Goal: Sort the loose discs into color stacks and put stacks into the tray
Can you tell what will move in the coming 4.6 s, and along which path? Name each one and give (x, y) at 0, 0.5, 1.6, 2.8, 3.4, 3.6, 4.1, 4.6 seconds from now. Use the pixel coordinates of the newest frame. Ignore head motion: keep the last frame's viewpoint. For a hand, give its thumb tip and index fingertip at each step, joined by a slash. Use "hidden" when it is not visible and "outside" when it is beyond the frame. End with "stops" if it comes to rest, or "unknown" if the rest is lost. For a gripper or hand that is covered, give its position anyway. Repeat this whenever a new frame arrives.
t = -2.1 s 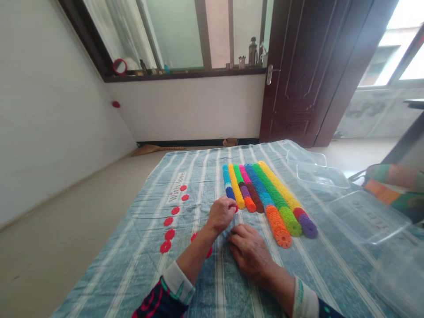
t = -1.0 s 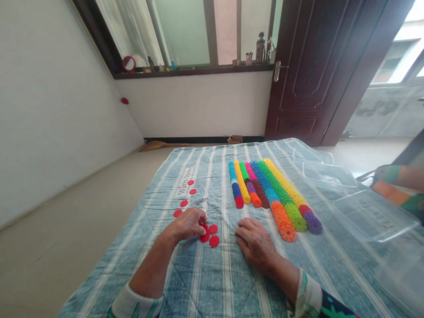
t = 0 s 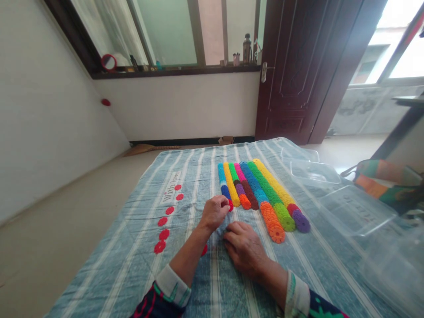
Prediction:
red plastic disc: hidden hidden (202, 237) (229, 208) stops
left hand: (228, 208)/(229, 211) (227, 210)/(225, 206) (199, 241)/(200, 239) (226, 208)/(228, 209) (228, 211)/(226, 211) (229, 210)/(227, 210) (231, 209)/(235, 203) (231, 209)/(233, 211)

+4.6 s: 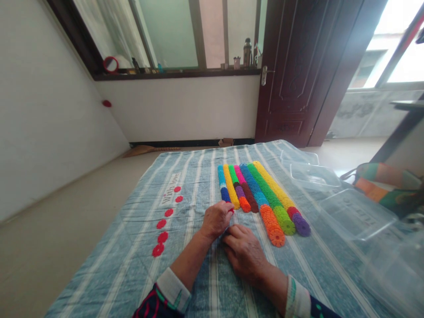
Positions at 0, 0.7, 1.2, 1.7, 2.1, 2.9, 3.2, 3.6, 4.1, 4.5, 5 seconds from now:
red plastic disc: (191, 251) (191, 251) (191, 251) (192, 252) (189, 248) (201, 255) (206, 243) (226, 213) (229, 211) stops
red plastic disc: (202, 255) (202, 255) (202, 255) (202, 255) (202, 255) (202, 257) (207, 246) (227, 215) (229, 212) stops
left hand: (230, 212)/(233, 214) (206, 220)/(209, 218) (190, 249)/(192, 249) (191, 255)/(190, 254) (190, 249)/(187, 251) (204, 257)/(197, 259) (209, 245)/(204, 248) (227, 215)/(227, 218) (227, 213)/(230, 212) (227, 214)/(228, 207) (228, 214)/(228, 208)
right hand: (226, 246)/(224, 249) (226, 246)/(226, 252) (229, 248)/(225, 252) (229, 249)/(226, 253) (229, 248)/(225, 252) (227, 246)/(226, 251) (227, 246)/(225, 251) (234, 235)/(229, 240) (233, 235)/(231, 242) (233, 236)/(231, 244) unknown

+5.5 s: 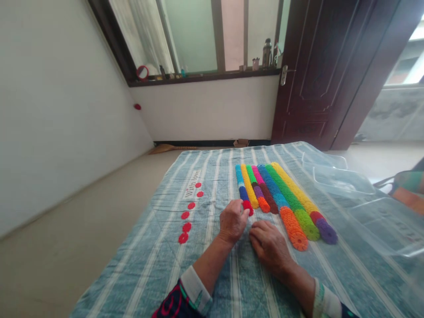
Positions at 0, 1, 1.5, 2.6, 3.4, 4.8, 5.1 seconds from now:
red plastic disc: (187, 227) (184, 229) (184, 235) (249, 207) (248, 209) hidden hidden
red plastic disc: (183, 238) (183, 238) (184, 237) (249, 209) stops
left hand: (245, 210)/(244, 205) (186, 227)/(182, 230) (187, 239)/(182, 241) (247, 209)/(252, 210) (247, 213)/(250, 207) (246, 214)/(247, 208) (246, 214)/(247, 206)
right hand: (252, 233)/(250, 241) (254, 235)/(250, 243) (252, 233)/(250, 241) (252, 231)/(249, 238) (251, 232)/(249, 238) (256, 217)/(251, 201) (257, 217)/(251, 202)

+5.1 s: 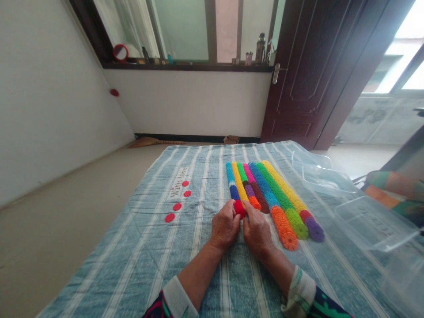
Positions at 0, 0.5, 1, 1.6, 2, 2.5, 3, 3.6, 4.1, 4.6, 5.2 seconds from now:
red plastic disc: (170, 217) (170, 217) (170, 217) (170, 217) (170, 217) (170, 217) (170, 218) (170, 218) (227, 220) (240, 213) (240, 217)
left hand: (236, 216)/(237, 207) (236, 218)/(238, 211) (231, 214)/(232, 204) (228, 213)/(230, 205) (228, 212)/(230, 205) (227, 212)/(230, 204) (192, 194)/(195, 196) (168, 224)/(167, 222) (226, 220)/(226, 224) (238, 215)/(241, 218) (234, 216)/(236, 215)
right hand: (247, 219)/(242, 202) (246, 221)/(241, 205) (249, 215)/(244, 207) (240, 223)/(236, 232) (237, 228)/(234, 235) (238, 229)/(233, 235) (238, 233)/(236, 242) (238, 233)/(237, 243) (249, 219)/(243, 222) (251, 218)/(244, 214) (249, 221)/(242, 217)

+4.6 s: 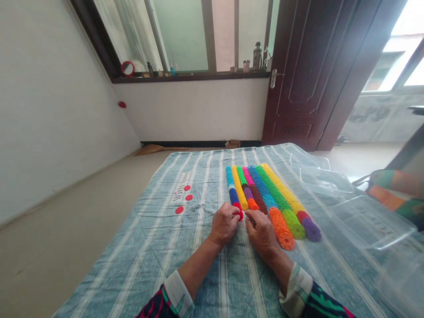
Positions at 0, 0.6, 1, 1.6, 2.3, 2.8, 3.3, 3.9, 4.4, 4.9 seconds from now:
red plastic disc: (179, 210) (179, 210) (178, 213) (211, 214) (240, 215) (240, 219) (240, 219) hidden hidden hidden
red plastic disc: (189, 197) (189, 197) (189, 197) (189, 197) (189, 197) (189, 197) (191, 198) (241, 217) (241, 220) (241, 220)
left hand: (237, 217)/(241, 219) (233, 218)/(235, 217) (177, 211)/(177, 215) (212, 214)/(209, 214) (238, 215)/(241, 215) (187, 199)/(188, 197) (192, 200)/(192, 200) (240, 218)/(244, 222) (229, 208)/(233, 207) (186, 188)/(186, 188)

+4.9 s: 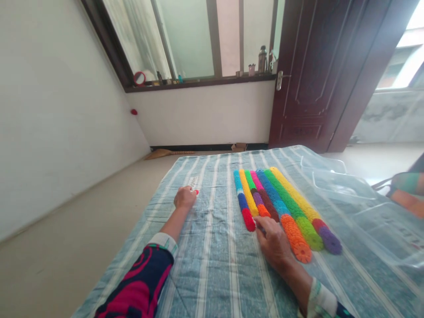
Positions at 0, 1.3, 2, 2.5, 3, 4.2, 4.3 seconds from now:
red plastic disc: (196, 192) (253, 225) (251, 223) (250, 221) (249, 220) (256, 219) (256, 219)
left hand: (195, 192)/(195, 192) (251, 221)/(254, 223) (250, 226)/(248, 213) (248, 224)/(248, 212) (247, 223)/(246, 211) (255, 219)/(249, 208) (256, 220)/(249, 208)
right hand: (259, 227)/(252, 221) (259, 223)/(253, 217) (259, 226)/(251, 220) (258, 227)/(249, 224) (256, 226)/(249, 225) (260, 220)/(255, 212) (261, 220)/(256, 211)

